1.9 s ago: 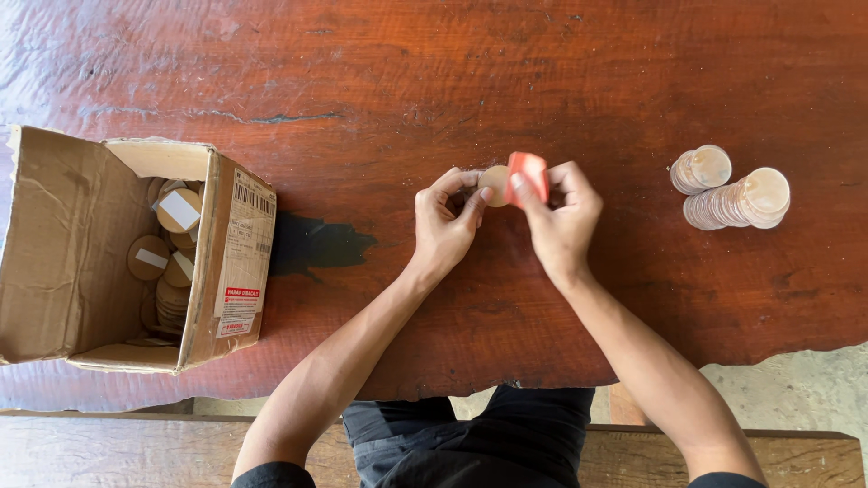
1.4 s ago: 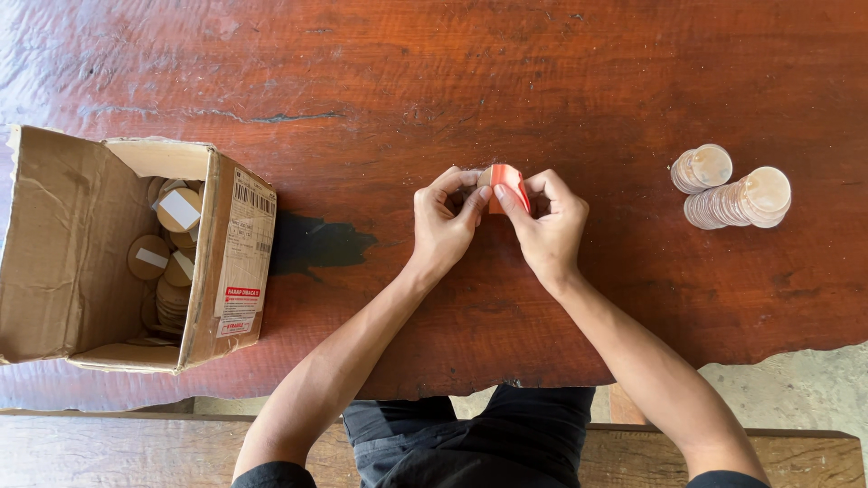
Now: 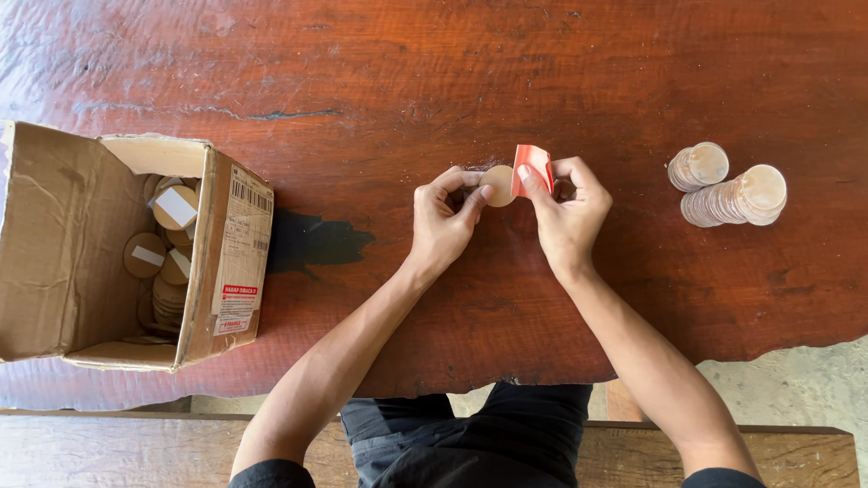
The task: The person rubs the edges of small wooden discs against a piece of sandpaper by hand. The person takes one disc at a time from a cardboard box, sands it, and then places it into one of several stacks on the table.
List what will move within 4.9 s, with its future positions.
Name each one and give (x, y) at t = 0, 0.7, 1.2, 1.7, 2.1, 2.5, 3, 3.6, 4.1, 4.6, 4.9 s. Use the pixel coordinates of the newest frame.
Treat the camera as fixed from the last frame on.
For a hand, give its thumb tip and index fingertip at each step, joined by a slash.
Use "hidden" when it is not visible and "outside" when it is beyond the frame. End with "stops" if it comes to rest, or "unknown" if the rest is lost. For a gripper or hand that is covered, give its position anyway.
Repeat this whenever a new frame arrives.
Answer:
folded orange sandpaper: (533, 169) (524, 174) (536, 168) (521, 174) (526, 172) (521, 175) (507, 184) (534, 166) (529, 169) (509, 181) (527, 170)
right hand: (525, 166)/(539, 177) (516, 172)/(532, 174) (528, 164)/(543, 170) (513, 171)/(528, 175) (515, 169)/(531, 175) (514, 170)/(530, 178) (497, 181)/(512, 186) (524, 164)/(540, 170) (521, 166)/(535, 170) (499, 180)/(514, 182) (518, 167)/(531, 169)

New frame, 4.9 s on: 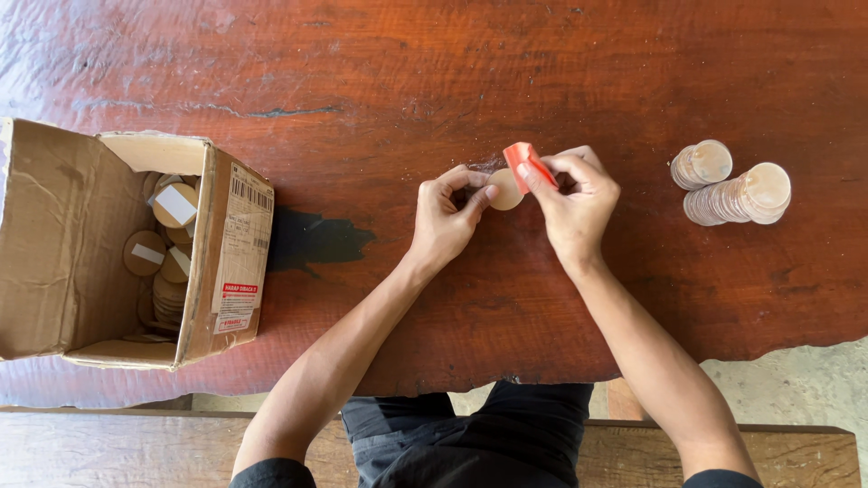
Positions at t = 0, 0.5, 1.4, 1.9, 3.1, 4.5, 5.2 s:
folded orange sandpaper: (529, 167) (514, 175) (507, 180) (518, 172) (519, 177) (508, 193) (507, 194)
small wooden disc: (505, 190) (505, 195) (503, 198) (507, 196) (511, 201) (508, 212) (509, 212)
left hand: (493, 185)/(494, 187) (495, 187)/(496, 188) (497, 188)/(496, 189) (499, 191)/(495, 188) (500, 196)/(496, 194) (500, 207)/(495, 204) (500, 207)/(495, 204)
right hand: (519, 164)/(533, 166) (506, 174)/(518, 173) (497, 179)/(509, 177) (509, 171)/(521, 170) (511, 177)/(518, 169) (499, 184)/(503, 186) (499, 186)/(502, 185)

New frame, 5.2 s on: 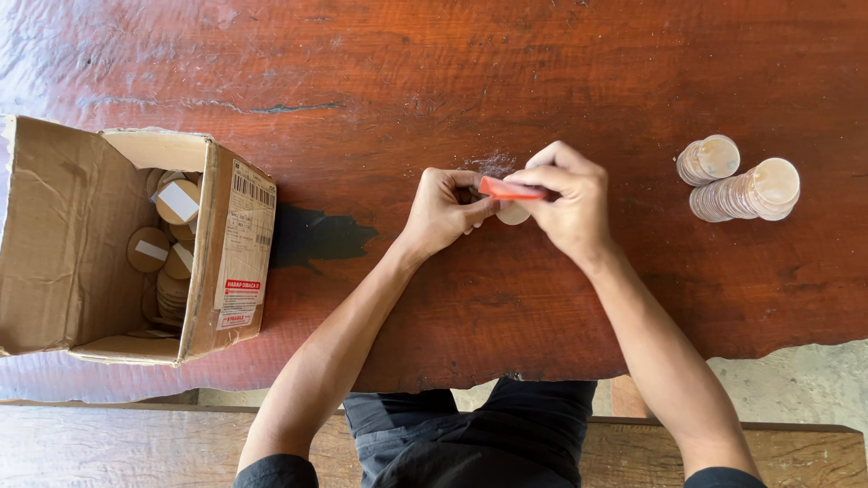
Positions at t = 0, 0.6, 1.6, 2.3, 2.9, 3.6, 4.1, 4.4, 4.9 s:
folded orange sandpaper: (511, 190) (523, 174) (538, 151) (534, 155) (533, 157) stops
small wooden disc: (513, 209) (515, 202) (510, 174) (737, 148) (722, 161) stops
left hand: (504, 204)/(499, 200) (505, 200)/(500, 198) (497, 173)/(497, 174) (730, 144)/(740, 149) (635, 133)/(616, 139) (184, 272)/(201, 247) (200, 230)/(184, 206) (188, 240)/(188, 209) (137, 232)/(158, 200)
right hand: (503, 182)/(506, 181) (516, 166)/(521, 166) (534, 156)/(539, 157) (534, 158)/(537, 161) (531, 160)/(540, 168) (532, 160)/(536, 173) stops

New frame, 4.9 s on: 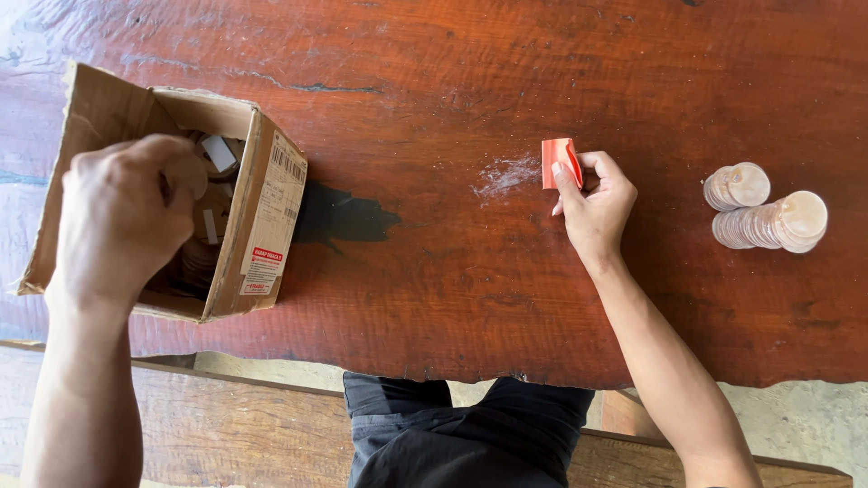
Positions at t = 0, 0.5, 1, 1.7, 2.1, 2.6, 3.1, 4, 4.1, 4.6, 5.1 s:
folded orange sandpaper: (560, 163) (570, 159) (589, 158) (557, 185) (560, 185) (543, 194) (546, 190) (566, 178) (563, 178) (541, 189) (544, 186)
small wooden disc: (186, 176) (193, 136) (526, 158) (533, 171) (531, 169) stops
left hand: (176, 184)/(199, 155) (176, 137)/(165, 139) (521, 165)/(508, 161) (529, 180)/(516, 176) (525, 177)/(515, 173) stops
right hand: (559, 165)/(562, 175) (567, 159)/(573, 168) (582, 157)/(589, 147) (548, 178)/(557, 170) (555, 175)/(556, 194) (536, 183)/(540, 205) (537, 181)/(540, 204) (557, 170)/(558, 192) (555, 170)/(556, 192) (531, 182)/(537, 204) (531, 179)/(537, 197)

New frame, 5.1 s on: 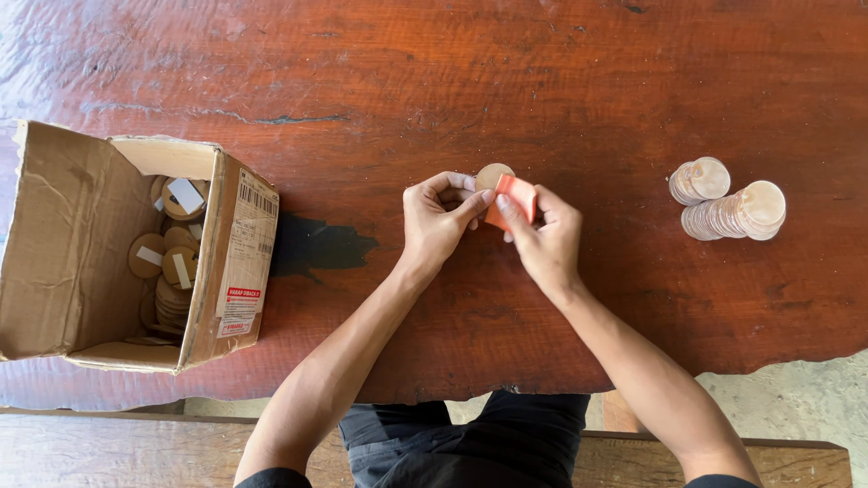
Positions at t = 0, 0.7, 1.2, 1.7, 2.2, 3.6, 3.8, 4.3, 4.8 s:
folded orange sandpaper: (513, 201) (522, 194) (516, 197) (519, 196) (539, 181) (513, 197) (539, 182) (516, 195) (522, 190)
right hand: (499, 195)/(507, 212) (509, 190)/(513, 205) (504, 193)/(511, 210) (508, 192)/(514, 208) (530, 176)/(534, 200) (501, 193)/(516, 219) (528, 176)/(537, 206) (501, 190)/(522, 220) (508, 188)/(526, 214)

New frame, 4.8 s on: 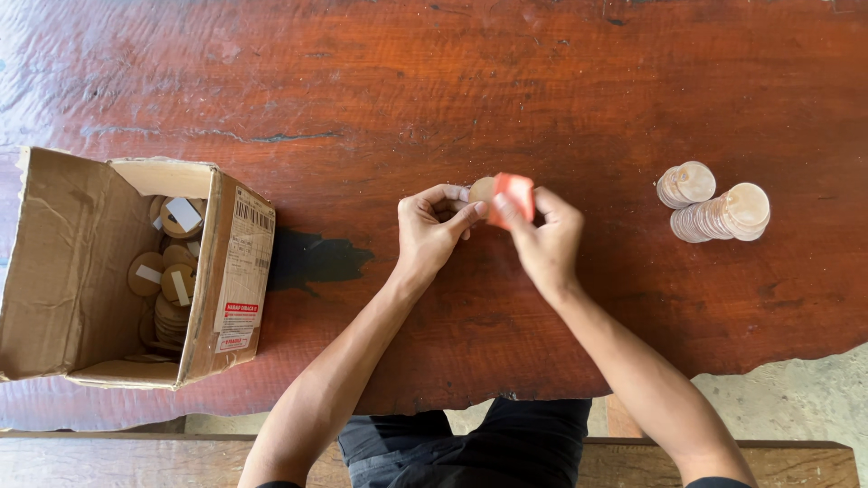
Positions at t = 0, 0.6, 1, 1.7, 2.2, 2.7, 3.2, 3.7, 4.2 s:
folded orange sandpaper: (511, 199) (520, 194) (515, 196) (529, 188) (510, 197) (504, 200) (525, 187) (517, 192) (504, 201)
right hand: (497, 198)/(516, 222) (505, 193)/(520, 219) (501, 196)/(518, 220) (515, 185)/(533, 213) (496, 198)/(518, 220) (489, 201)/(513, 221) (511, 185)/(532, 212) (502, 193)/(523, 212) (490, 199)/(512, 214)

